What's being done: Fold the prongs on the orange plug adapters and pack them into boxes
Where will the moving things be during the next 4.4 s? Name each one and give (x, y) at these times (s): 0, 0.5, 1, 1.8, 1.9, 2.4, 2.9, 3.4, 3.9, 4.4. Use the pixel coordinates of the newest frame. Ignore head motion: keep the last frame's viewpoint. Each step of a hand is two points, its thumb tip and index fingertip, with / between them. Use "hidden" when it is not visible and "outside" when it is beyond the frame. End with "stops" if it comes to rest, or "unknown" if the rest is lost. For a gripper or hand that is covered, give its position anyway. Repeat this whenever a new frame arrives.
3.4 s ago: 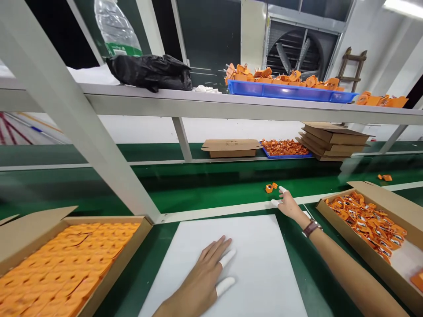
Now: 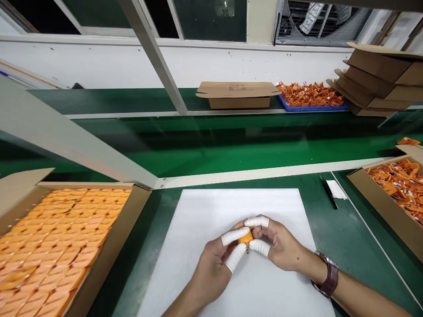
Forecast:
left hand: (248, 249)/(252, 232) (249, 250)/(252, 229) (247, 247)/(253, 227) (251, 245)/(256, 229) (252, 244)/(255, 229) (250, 240)/(254, 225) (253, 247)/(256, 225) (253, 245)/(258, 229) (250, 235)/(250, 220) (251, 242)/(250, 228)
right hand: (248, 245)/(244, 226) (250, 247)/(243, 228) (250, 250)/(247, 231) (251, 242)/(244, 228) (252, 245)/(243, 229) (250, 241)/(244, 230) (253, 241)/(247, 230) (250, 248)/(246, 230) (256, 245)/(247, 227) (260, 229)/(256, 223)

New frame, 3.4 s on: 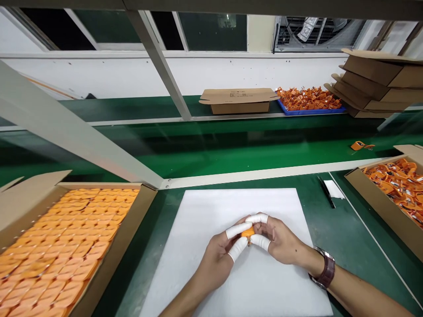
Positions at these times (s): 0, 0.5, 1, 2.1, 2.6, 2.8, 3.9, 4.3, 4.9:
left hand: (250, 240)/(255, 226) (247, 231)/(249, 218) (249, 237)/(248, 225) (244, 231)/(244, 225) (247, 236)/(247, 228) (248, 237)/(247, 227) (247, 238)/(251, 219) (248, 241)/(253, 225) (251, 240)/(251, 226)
right hand: (247, 242)/(244, 227) (253, 240)/(245, 222) (257, 224)/(253, 219) (263, 238)/(244, 238) (256, 236)/(253, 231) (254, 238)/(250, 232) (253, 241)/(243, 231) (249, 234)/(244, 226) (249, 237)/(242, 226)

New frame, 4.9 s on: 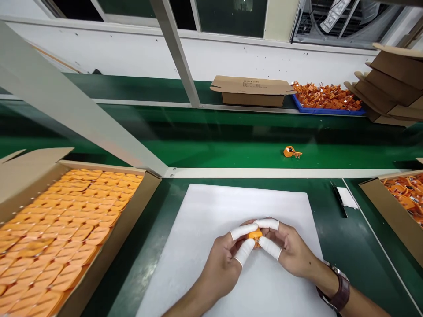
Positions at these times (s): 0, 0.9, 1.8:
orange plug adapter: (255, 235) (247, 236) (231, 221)
orange plug adapter: (291, 152) (273, 151) (266, 219)
left hand: (261, 245)/(260, 229) (252, 240)/(252, 222) (232, 228)/(231, 209)
right hand: (259, 241)/(252, 228) (267, 156)/(275, 142) (256, 307)/(243, 283)

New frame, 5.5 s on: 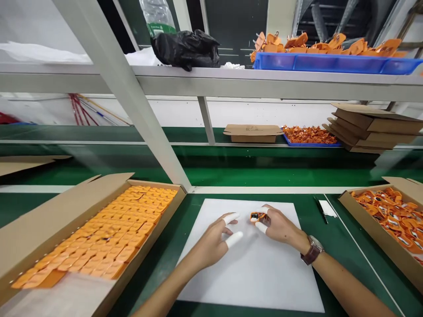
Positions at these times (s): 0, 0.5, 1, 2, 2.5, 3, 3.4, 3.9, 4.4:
orange plug adapter: (258, 217) (245, 234) (241, 227) hidden hidden (248, 236) (247, 232) (248, 228) (246, 229)
left hand: (239, 233)/(241, 216) (251, 242)/(250, 236) (245, 227)/(244, 224) unknown
right hand: (259, 223)/(257, 224) (251, 241)/(246, 228) (250, 234)/(244, 222) unknown

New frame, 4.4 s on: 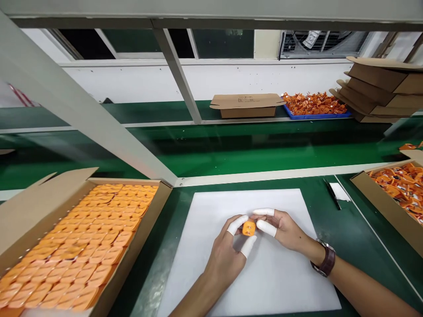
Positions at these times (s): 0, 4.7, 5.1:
orange plug adapter: (408, 147) hidden (298, 167)
right hand: (258, 226)/(251, 215) (327, 155)/(329, 149) (293, 171)/(286, 161)

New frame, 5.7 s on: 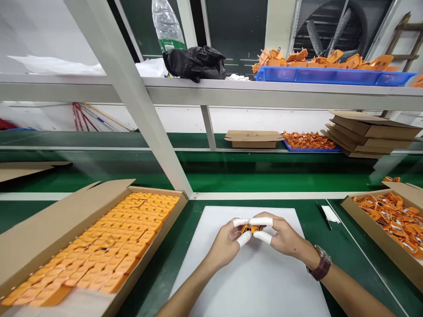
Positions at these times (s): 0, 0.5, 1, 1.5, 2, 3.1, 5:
orange plug adapter: (250, 230) (248, 234) (249, 229) (251, 232) (254, 236) (244, 232) (56, 297)
left hand: (254, 234)/(255, 223) (251, 233)/(250, 230) (251, 231)/(249, 225) (252, 234)/(252, 225) (254, 241)/(259, 231) (251, 238)/(247, 223) (64, 301)/(63, 287)

